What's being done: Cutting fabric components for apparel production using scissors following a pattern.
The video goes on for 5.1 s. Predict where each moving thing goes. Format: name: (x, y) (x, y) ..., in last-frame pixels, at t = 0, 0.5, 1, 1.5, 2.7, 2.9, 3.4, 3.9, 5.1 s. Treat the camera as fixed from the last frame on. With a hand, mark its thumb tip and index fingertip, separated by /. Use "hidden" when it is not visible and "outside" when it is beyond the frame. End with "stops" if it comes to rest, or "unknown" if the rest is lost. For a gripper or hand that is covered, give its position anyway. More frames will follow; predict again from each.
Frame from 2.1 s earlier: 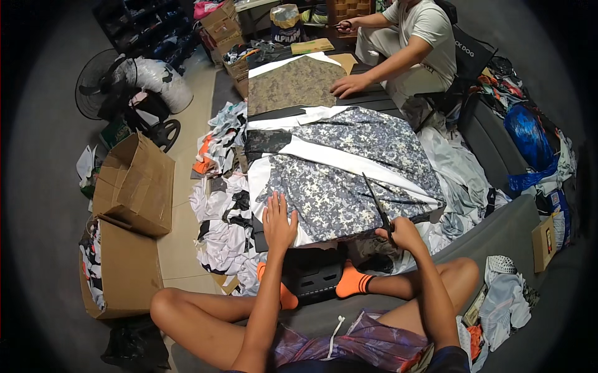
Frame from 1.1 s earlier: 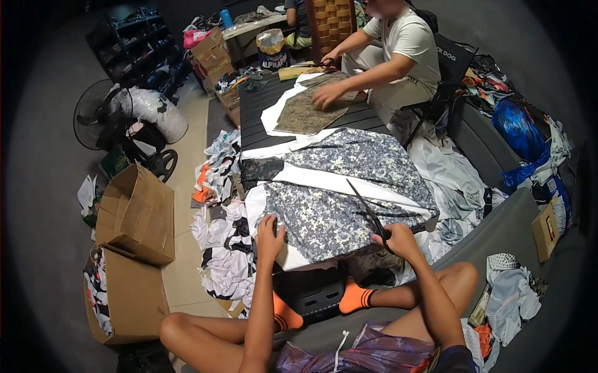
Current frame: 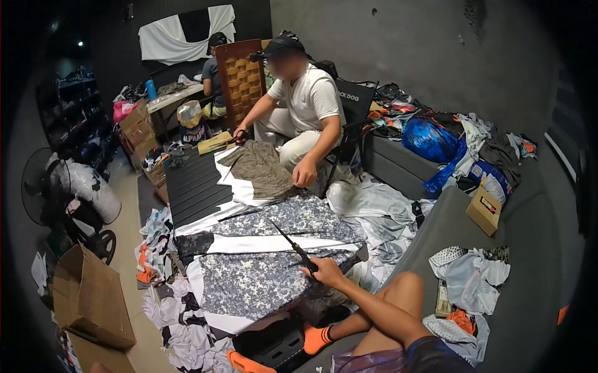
large black tailor's scissors: (299, 251) (291, 251) (290, 252) (290, 253) (297, 256) (305, 258) (305, 262) (298, 264) (298, 264)
blue-gray camouflage fabric with white borders: (264, 254) (264, 254) (264, 254) (264, 254) (264, 254) (264, 254) (282, 252) (274, 259) (264, 262)
left hand: (269, 332)/(267, 329) (265, 349)/(261, 345) (267, 346)/(263, 341) (268, 348)/(262, 343) (202, 262)/(187, 253) (228, 278)/(210, 274) (258, 253)/(252, 249) (221, 264)/(217, 256) (208, 274)/(203, 264)
right hand: (302, 269)/(312, 267) (295, 271)/(306, 270) (296, 273)/(305, 271) (296, 272)/(306, 270) (303, 272)/(315, 267) (312, 276)/(324, 273) (312, 281)/(326, 280) (305, 280)/(319, 277) (307, 281)/(319, 276)

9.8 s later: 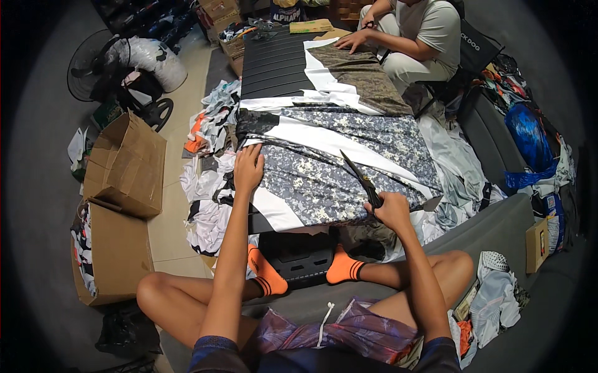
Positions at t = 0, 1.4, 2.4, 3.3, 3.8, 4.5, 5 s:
large black tailor's scissors: hidden (365, 182) (323, 230) stops
left hand: (262, 155)/(259, 145) (260, 155)/(259, 145) (256, 171)/(291, 153) (275, 169)/(318, 173) (293, 174)/(325, 182) stops

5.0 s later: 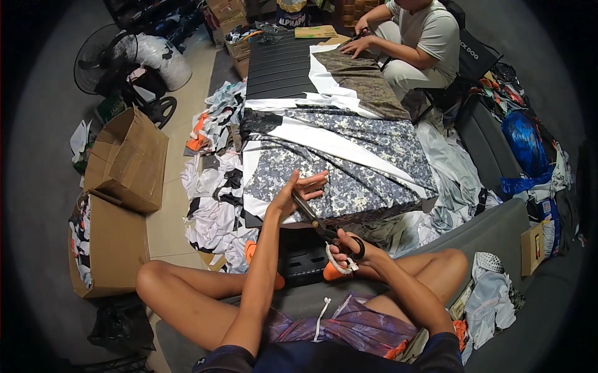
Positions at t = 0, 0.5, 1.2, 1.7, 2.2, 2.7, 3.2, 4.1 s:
left hand: (294, 169)/(324, 178) (272, 163)/(308, 158) (282, 165)/(320, 165) (281, 163)/(317, 162) (291, 167)/(321, 167) (311, 181)/(323, 171) (311, 182)/(324, 173) (290, 167)/(317, 164)
right hand: (338, 229)/(339, 254) (343, 228)/(349, 249) (336, 234)/(346, 252) (335, 238)/(351, 256) (331, 238)/(348, 257) (328, 242)/(343, 259) (331, 238)/(342, 259) (326, 245)/(340, 262)

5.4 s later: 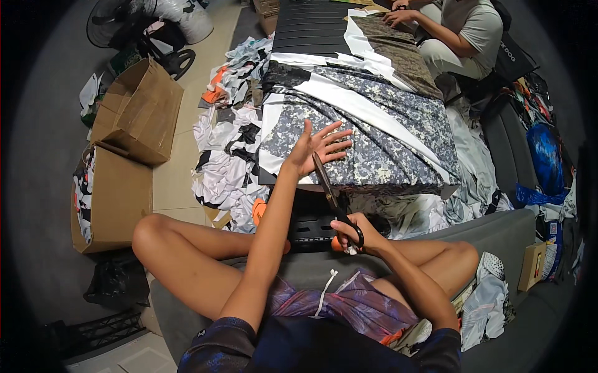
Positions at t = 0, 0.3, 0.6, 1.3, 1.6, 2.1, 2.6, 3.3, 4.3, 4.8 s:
left hand: (305, 118)/(342, 123) (304, 116)/(339, 121) (311, 119)/(339, 120) (321, 132)/(344, 127) (334, 137)/(347, 137) (335, 140)/(348, 146) (334, 140)/(347, 147) (329, 132)/(345, 132) (303, 119)/(339, 124) (303, 119)/(338, 124)
right hand: (333, 224)/(345, 240) (332, 224)/(346, 238) (332, 221)/(344, 232) (331, 220)/(346, 235) (339, 218)/(356, 232) (340, 219)/(358, 232) (334, 227)/(350, 236) (325, 234)/(337, 240) stops

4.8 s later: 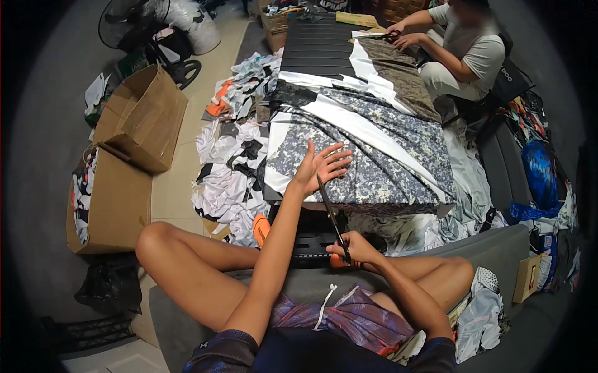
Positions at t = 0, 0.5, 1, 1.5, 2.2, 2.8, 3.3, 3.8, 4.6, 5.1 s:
large black tailor's scissors: (334, 220) (332, 220) (332, 220) (331, 219) (332, 221) (363, 189) (402, 176) (401, 178) (413, 159) (418, 152)
blue-gray camouflage fabric with white borders: (359, 147) (359, 147) (359, 147) (359, 147) (359, 147) (361, 150) (347, 160) (353, 155) (367, 159) (360, 154)
right hand: (327, 250)/(339, 255) (326, 249)/(338, 255) (326, 251)/(339, 257) (326, 251)/(339, 256) (327, 251)/(339, 256) (366, 224)/(378, 230) (395, 205)/(402, 217) (395, 206)/(402, 219) (409, 185)/(414, 190) (416, 172)/(428, 163)

